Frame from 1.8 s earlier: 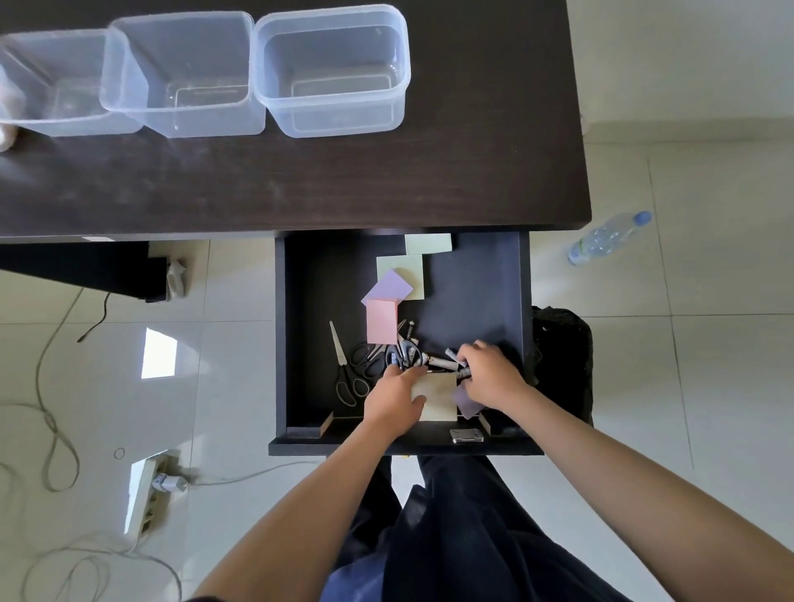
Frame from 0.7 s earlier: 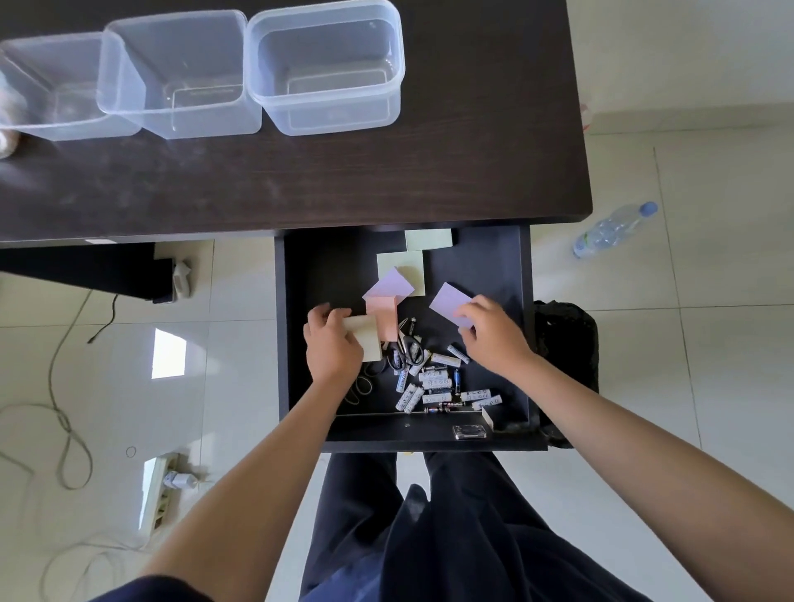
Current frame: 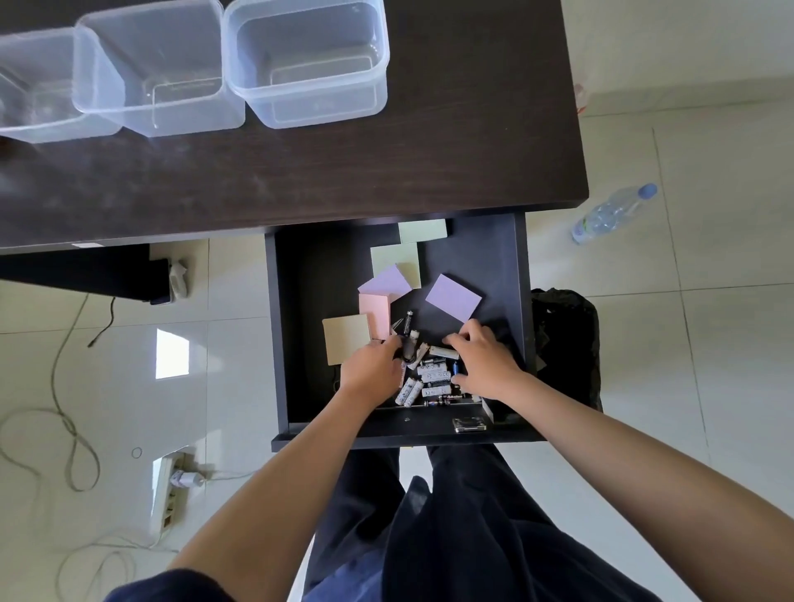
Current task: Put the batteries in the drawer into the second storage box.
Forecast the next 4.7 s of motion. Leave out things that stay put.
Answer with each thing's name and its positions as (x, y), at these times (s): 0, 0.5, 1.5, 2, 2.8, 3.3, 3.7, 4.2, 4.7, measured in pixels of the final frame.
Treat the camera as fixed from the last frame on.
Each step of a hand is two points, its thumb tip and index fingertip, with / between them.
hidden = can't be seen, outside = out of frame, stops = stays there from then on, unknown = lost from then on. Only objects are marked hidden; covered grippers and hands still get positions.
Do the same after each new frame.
beige sticky note pad: (347, 339) (331, 333) stops
pink sticky note pad: (375, 315) (359, 304) (343, 298) stops
handful of batteries: (409, 390) (409, 390) (410, 383) (413, 390) (419, 395) (416, 398) (403, 396) (369, 361) (76, 160)
handful of batteries: (435, 372) (435, 372) (437, 368) (445, 374) (446, 390) (449, 395) (459, 396) (439, 351) (89, 139)
bunch of black and gray scissors: (399, 335) (387, 339) (374, 325) stops
left hand: (395, 357)/(398, 339) (360, 350)/(372, 322) (421, 398)/(403, 358) (417, 405)/(407, 383) (423, 406)/(419, 395) (413, 407)/(417, 400) (407, 405)/(407, 394) (372, 368)/(370, 362) (78, 169)/(78, 159)
right hand: (452, 376)/(448, 339) (454, 376)/(450, 344) (450, 375)/(430, 342) (447, 386)/(443, 352) (443, 399)/(442, 375) (447, 406)/(448, 390) (468, 405)/(469, 396) (444, 360)/(459, 345) (138, 179)/(154, 163)

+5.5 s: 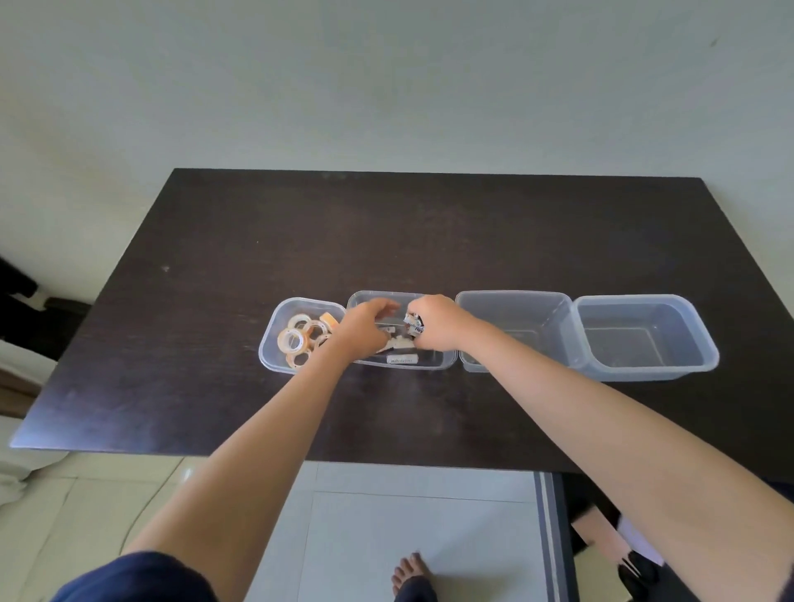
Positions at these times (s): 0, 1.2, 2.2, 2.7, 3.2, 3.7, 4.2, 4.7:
handful of batteries: (392, 339) (373, 331) stops
handful of batteries: (413, 326) (397, 343) stops
left hand: (385, 335)/(393, 308) outside/(674, 601) outside outside outside outside outside outside
right hand: (415, 340)/(418, 331) outside outside outside outside outside outside outside

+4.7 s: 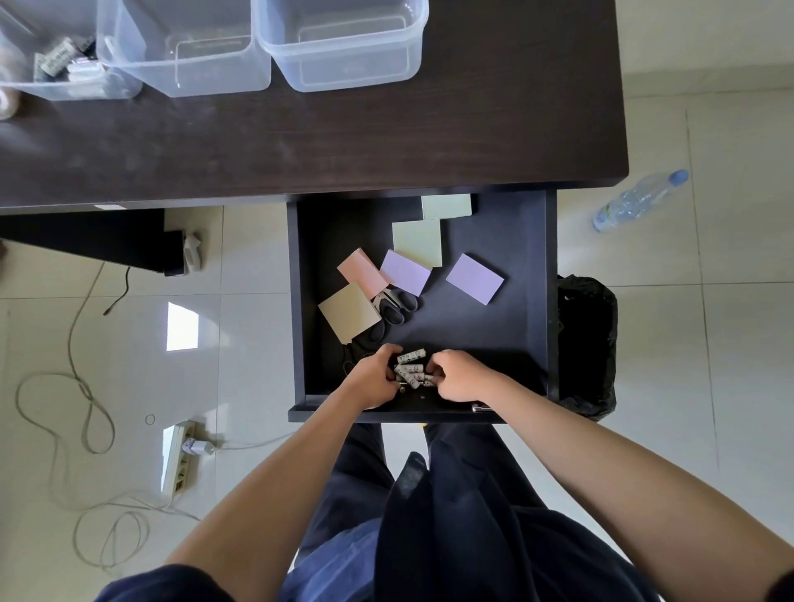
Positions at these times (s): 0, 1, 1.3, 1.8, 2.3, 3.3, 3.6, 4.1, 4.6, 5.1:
small bunch of batteries: (407, 372) (418, 377) (417, 378) (408, 380) (406, 379) (425, 382) (424, 384) (427, 386) (417, 372) (324, 251)
small bunch of batteries: (432, 376) (432, 355) (427, 369) (429, 374) (427, 379) (449, 376) (452, 375) (454, 372) (453, 359) (401, 261)
left hand: (397, 385)/(400, 351) (410, 385)/(414, 365) (408, 386)/(407, 368) (406, 387)/(409, 374) (408, 389)/(412, 376) (423, 389)/(420, 381) (423, 389)/(417, 386) (419, 384)/(419, 384) (407, 370)/(406, 374) (306, 256)/(312, 259)
right hand: (440, 382)/(430, 375) (437, 350)/(424, 346) (428, 372)/(422, 360) (423, 374)/(423, 371) (412, 391)/(424, 385) (432, 394)/(434, 386) (434, 394)/(434, 388) (436, 389)/(439, 387) (436, 371)/(439, 378) (381, 268)/(381, 281)

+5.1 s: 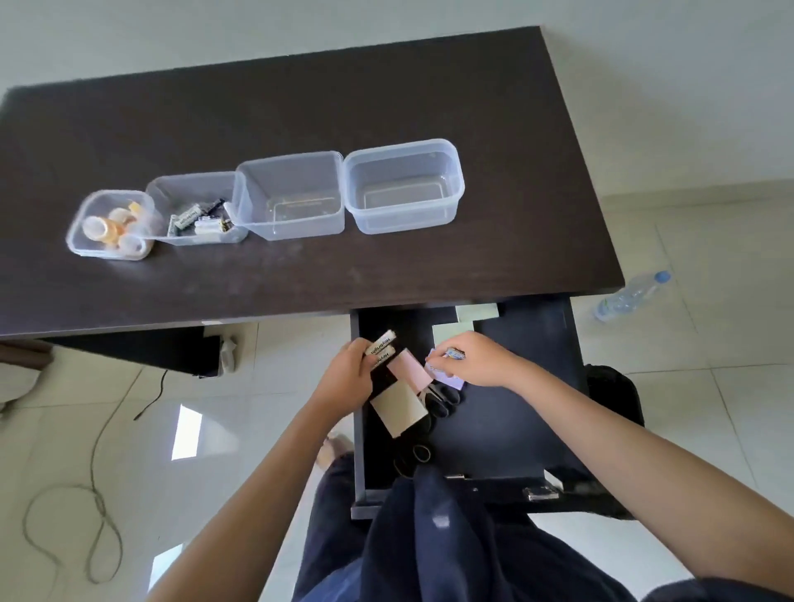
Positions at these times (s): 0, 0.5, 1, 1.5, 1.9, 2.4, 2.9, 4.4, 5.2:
small bunch of batteries: (380, 348) (210, 197) (199, 208) (176, 210) (183, 211) (183, 211) (183, 211) hidden hidden
small bunch of batteries: (452, 354) (240, 201) (204, 185) (192, 196) (208, 203) (208, 203) (208, 203) hidden hidden
red and gold battery: hidden hidden hidden hidden hidden (434, 472) (444, 473) (224, 269) (203, 215)
left hand: (370, 352)/(373, 354) (180, 201)/(183, 208) (169, 205)/(180, 198) (144, 216)/(148, 191) (196, 268)/(201, 249) (384, 446)/(361, 398) (411, 483)/(365, 424) (211, 293)/(165, 265) (170, 227)/(137, 201)
right hand: (435, 360)/(433, 371) (201, 197)/(205, 211) (168, 180)/(173, 182) (163, 196)/(168, 185) (221, 216)/(220, 210) (430, 429)/(431, 419) (445, 476)/(440, 461) (230, 277)/(227, 269) (197, 206)/(195, 208)

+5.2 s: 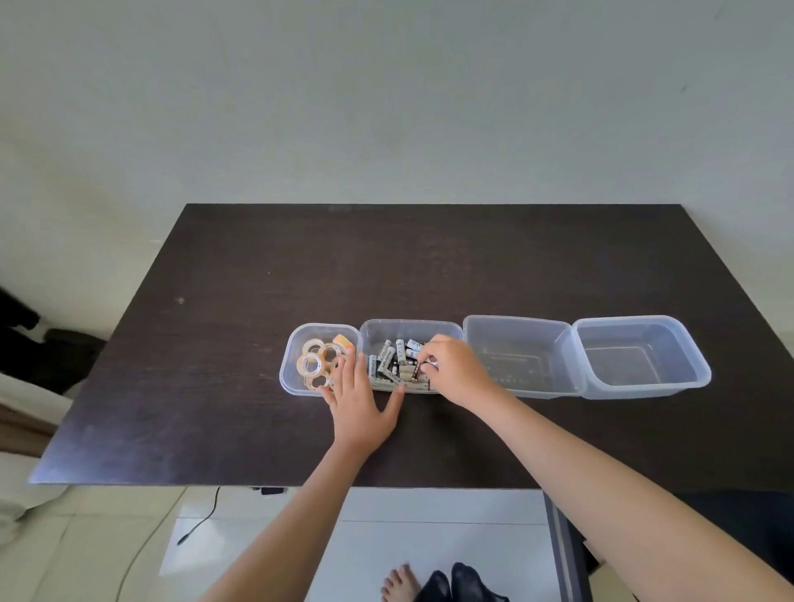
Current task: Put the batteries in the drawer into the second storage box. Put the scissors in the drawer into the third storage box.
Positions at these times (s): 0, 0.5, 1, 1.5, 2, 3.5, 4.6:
bunch of black and gray scissors: (647, 589) (647, 589) (647, 589) (647, 589) (640, 591) outside outside
left hand: (399, 382)/(360, 349) (448, 436)/(420, 400) (655, 601)/(633, 563) outside outside outside outside
right hand: (427, 362)/(420, 362) (517, 425)/(510, 416) outside/(711, 597) outside outside outside outside

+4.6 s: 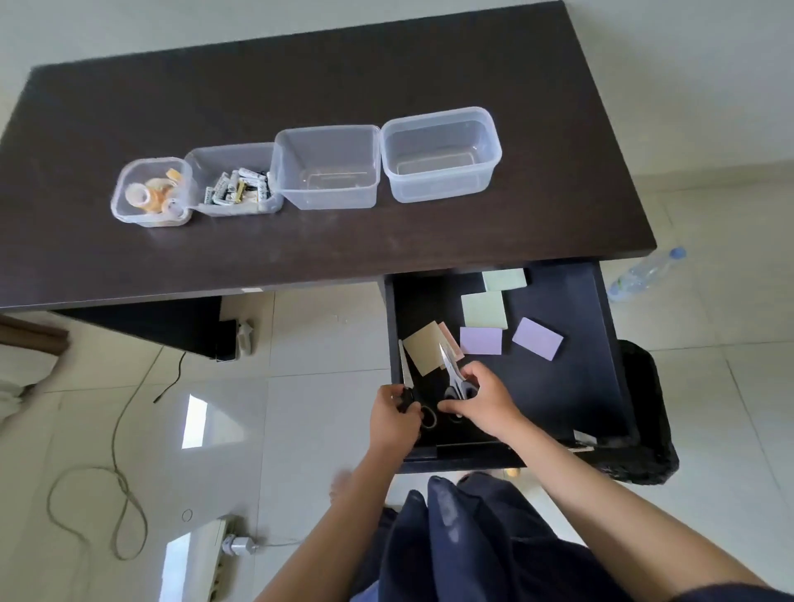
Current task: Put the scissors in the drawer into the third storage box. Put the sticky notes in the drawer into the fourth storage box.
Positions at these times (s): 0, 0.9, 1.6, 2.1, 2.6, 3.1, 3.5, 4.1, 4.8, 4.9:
beige sticky note pad: (427, 348) (427, 348) (427, 348) (427, 348) (427, 348) (427, 348) (427, 348) (440, 345) (457, 376) (455, 375)
pink sticky note pad: (450, 341) (450, 341) (450, 341) (450, 341) (450, 341) (450, 341) (450, 341) (450, 341) (472, 381) (470, 385)
green sticky note pad: (484, 310) (484, 310) (484, 310) (484, 310) (484, 310) (484, 310) (484, 310) (484, 310) (477, 325) (477, 331)
black-handled scissors: (411, 395) (239, 210) (293, 142) (336, 172) (325, 170) stops
bunch of black and gray scissors: (458, 381) (336, 188) (338, 176) stops
left hand: (413, 402)/(402, 388) (249, 239)/(226, 202) (284, 157)/(282, 129) (314, 180)/(324, 156) (311, 161)/(312, 143) (354, 302)/(360, 291) (427, 355)/(426, 332) (434, 360)/(425, 328) (444, 374)/(438, 354) (444, 369)/(440, 355)
right hand: (438, 405)/(454, 377) (320, 180)/(327, 172) (334, 152)/(345, 140) (370, 142)/(367, 135) (384, 172)/(382, 166) (408, 308)/(402, 299) (481, 358)/(479, 351) (486, 318)/(490, 294) (483, 336)/(482, 302) (483, 341)/(482, 306)

